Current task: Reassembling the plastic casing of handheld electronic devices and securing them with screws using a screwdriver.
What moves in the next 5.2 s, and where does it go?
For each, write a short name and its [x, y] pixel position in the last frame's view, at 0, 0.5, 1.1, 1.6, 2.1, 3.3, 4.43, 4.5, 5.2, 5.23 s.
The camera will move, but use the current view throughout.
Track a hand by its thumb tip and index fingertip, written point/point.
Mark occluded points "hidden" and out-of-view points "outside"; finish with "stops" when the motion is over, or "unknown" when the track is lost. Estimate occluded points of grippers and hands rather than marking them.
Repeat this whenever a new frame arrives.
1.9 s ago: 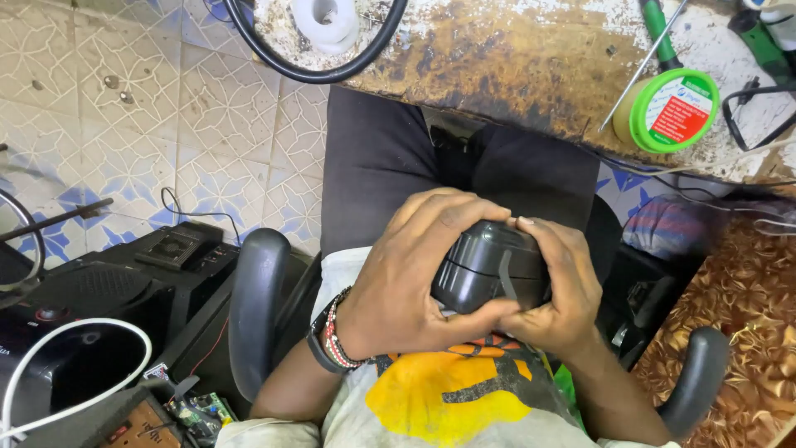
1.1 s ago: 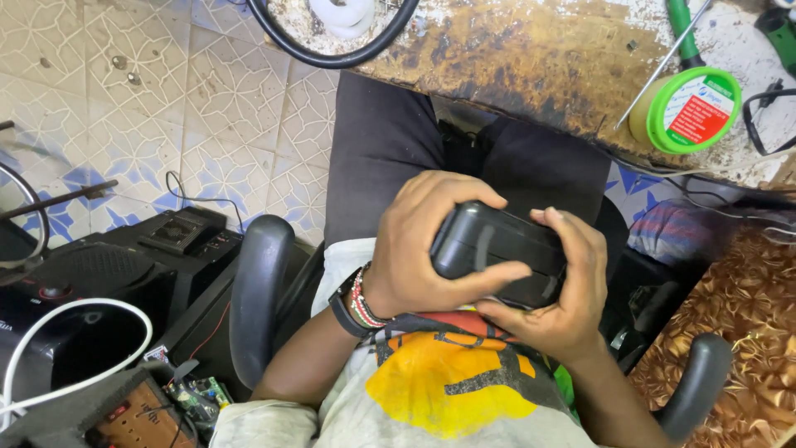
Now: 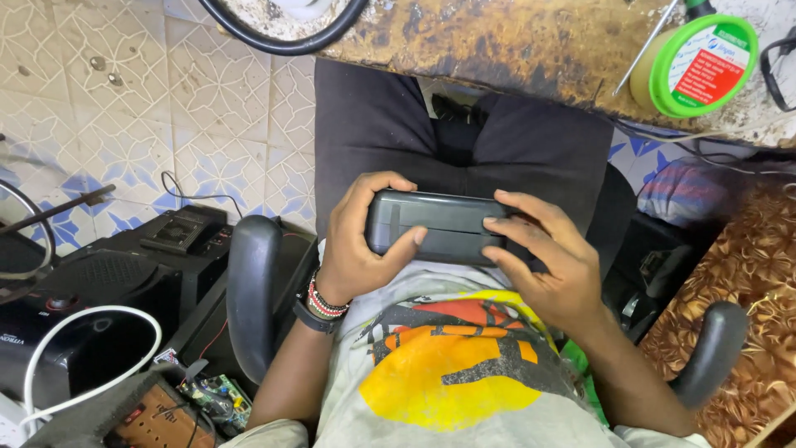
left hand: [421, 226]/[403, 184] [449, 252]/[424, 194] [453, 256]/[432, 198] [455, 259]/[436, 200] [465, 267]/[472, 225] [461, 237]/[471, 234] [475, 303]/[465, 196] [484, 311]/[463, 192] [498, 302]/[460, 214] [492, 297]/[464, 212]
right hand: [488, 246]/[488, 220] [493, 224]/[498, 222] [503, 227]/[508, 230] [503, 238]/[503, 233] [505, 227]/[515, 228] [510, 250]/[508, 242] [475, 289]/[480, 206] [472, 287]/[477, 205] [464, 270]/[469, 210] [474, 268]/[472, 209]

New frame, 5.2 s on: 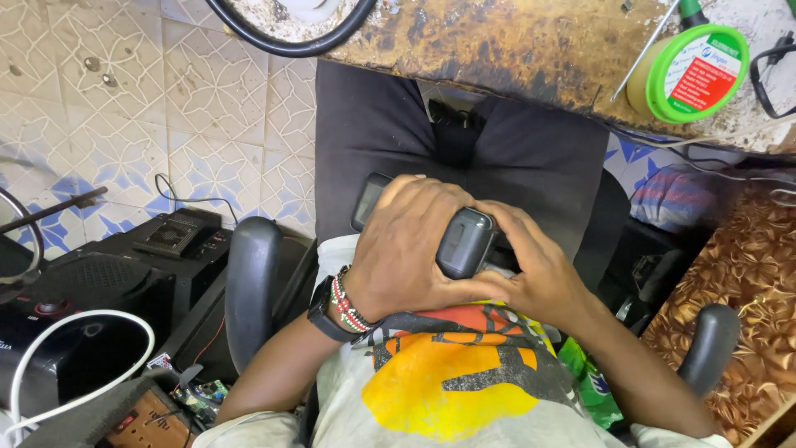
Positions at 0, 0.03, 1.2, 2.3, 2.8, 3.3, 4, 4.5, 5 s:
black portable solar radio with strap: [458, 239] [460, 242] [447, 225] [439, 233] [418, 247] [415, 251] [425, 255] [428, 246] [454, 254]
left hand: [509, 299]/[472, 211] [504, 294]/[475, 209] [364, 210]/[394, 169] [401, 265]/[397, 179] [421, 321]/[410, 207] [423, 279]/[432, 213] [353, 326]/[435, 185] [388, 192]/[436, 201] [410, 225]/[470, 197]
right hand: [471, 268]/[477, 209] [480, 266]/[480, 208] [484, 251]/[486, 193] [480, 257]/[487, 197] [434, 311]/[451, 207] [422, 303]/[437, 213] [436, 278]/[446, 209] [411, 264]/[451, 205] [432, 284]/[472, 209]

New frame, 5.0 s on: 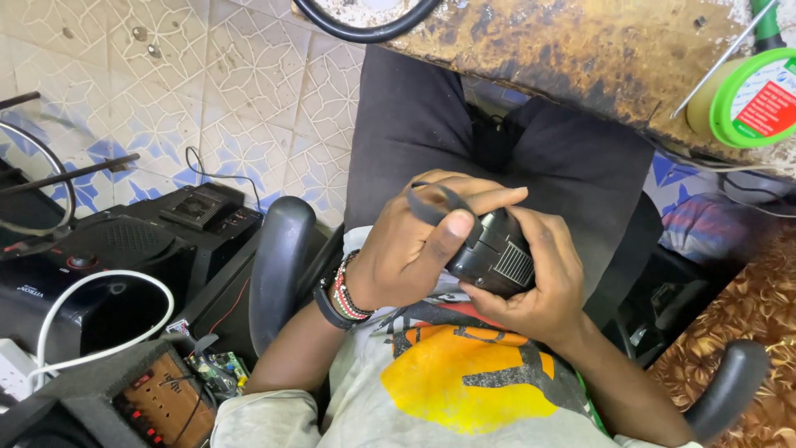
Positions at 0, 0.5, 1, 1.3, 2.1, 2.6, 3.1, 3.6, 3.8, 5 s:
black portable solar radio with strap: [491, 253] [530, 254] [561, 225] [573, 256] [596, 262] [619, 287] [600, 283] [616, 277] [596, 254] [544, 266]
left hand: [461, 217]/[518, 197] [508, 256]/[550, 199] [587, 302]/[538, 168] [585, 331]/[601, 168] [612, 320]/[584, 208] [610, 325]/[621, 227] [621, 248]/[621, 245] [690, 271]/[672, 233] [657, 332]/[631, 194] [570, 315]/[562, 224]
right hand: [462, 281]/[509, 211] [494, 300]/[533, 218] [562, 271]/[597, 209] [588, 312]/[609, 199] [569, 310]/[619, 228] [582, 342]/[629, 246] [564, 313]/[597, 248] [550, 295]/[611, 218] [581, 278]/[585, 196] [561, 322]/[570, 227]

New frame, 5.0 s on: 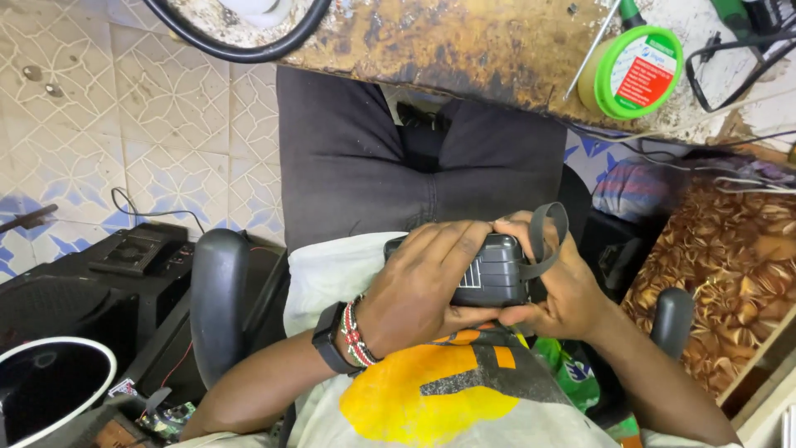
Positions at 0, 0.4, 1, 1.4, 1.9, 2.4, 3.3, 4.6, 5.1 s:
black portable solar radio with strap: [480, 270] [468, 249] [463, 260] [459, 262] [457, 264] [462, 254] [423, 207] [424, 264] [426, 259]
left hand: [509, 315]/[488, 227] [480, 299]/[455, 199] [467, 264]/[457, 189] [466, 279]/[453, 194] [455, 302]/[462, 200] [457, 293]/[460, 212] [426, 191]/[371, 155] [385, 202]/[423, 213] [397, 239]/[429, 200]
right hand: [506, 322]/[501, 226] [477, 287]/[504, 179] [479, 297]/[472, 196] [482, 311]/[477, 192] [482, 317]/[481, 195] [480, 307]/[471, 197] [419, 269]/[482, 204] [421, 312]/[462, 237] [421, 298]/[460, 234]

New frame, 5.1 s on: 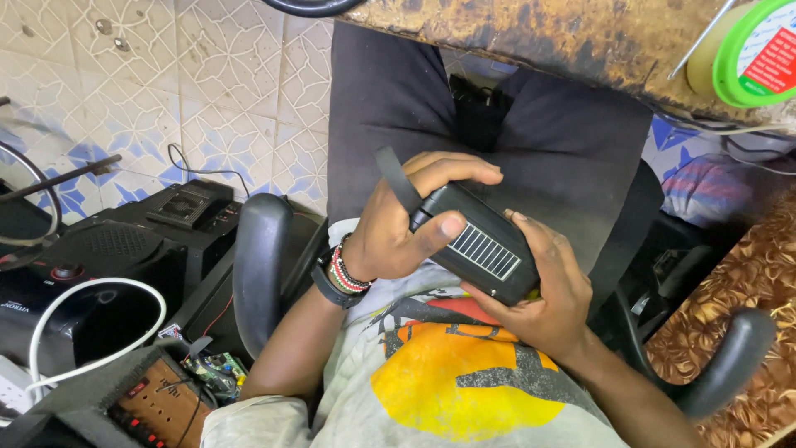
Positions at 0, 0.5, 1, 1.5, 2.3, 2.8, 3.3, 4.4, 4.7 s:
black portable solar radio with strap: [479, 243] [482, 242] [485, 245] [506, 256] [513, 272] [534, 230] [540, 211] [505, 178] [501, 187]
left hand: [456, 219]/[493, 178] [463, 172]/[488, 191] [442, 192]/[496, 197] [495, 307]/[548, 232] [562, 289]/[570, 181] [538, 248]/[540, 147] [559, 273]/[533, 147] [487, 199]/[483, 94] [522, 236]/[480, 102]
right hand: [464, 282]/[517, 220] [466, 279]/[520, 220] [470, 284]/[523, 220] [492, 264]/[519, 191] [559, 267]/[551, 150] [556, 270]/[570, 148] [543, 245]/[565, 154] [526, 170]/[527, 171] [525, 176]/[527, 183]

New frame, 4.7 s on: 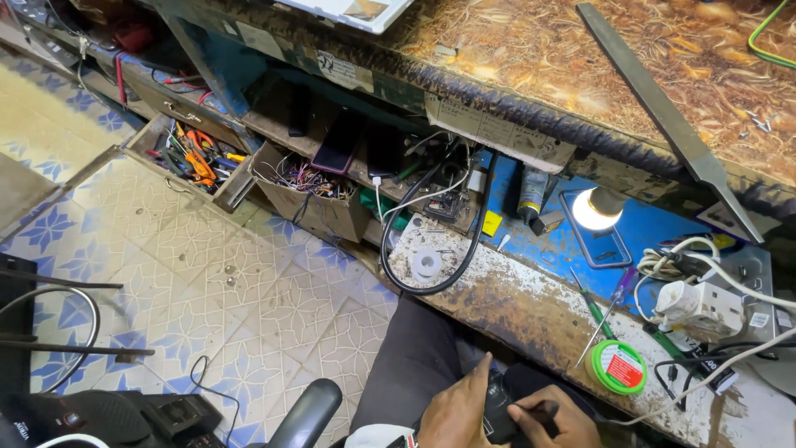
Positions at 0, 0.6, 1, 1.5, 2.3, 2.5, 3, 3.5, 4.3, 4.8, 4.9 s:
black portable solar radio with strap: [498, 408] [490, 399] [479, 396] [476, 395] [486, 395] [488, 392] [486, 393] [483, 391] [491, 393] [497, 397] [497, 397]
left hand: [511, 447]/[487, 352] [505, 416]/[509, 366] [494, 400]/[493, 359] [495, 407]/[490, 358] [507, 427]/[503, 373] [504, 428]/[501, 373] [493, 439]/[490, 383] [494, 435]/[491, 381] [505, 425]/[496, 375] [509, 430]/[502, 380] [508, 430]/[501, 380]
right hand: [512, 404]/[513, 412] [516, 406]/[511, 395] [487, 418]/[501, 372] [503, 410]/[510, 382] [510, 417]/[515, 400] [517, 426]/[522, 416] outside/[505, 438] [504, 418]/[507, 407] [510, 411]/[515, 406] stops

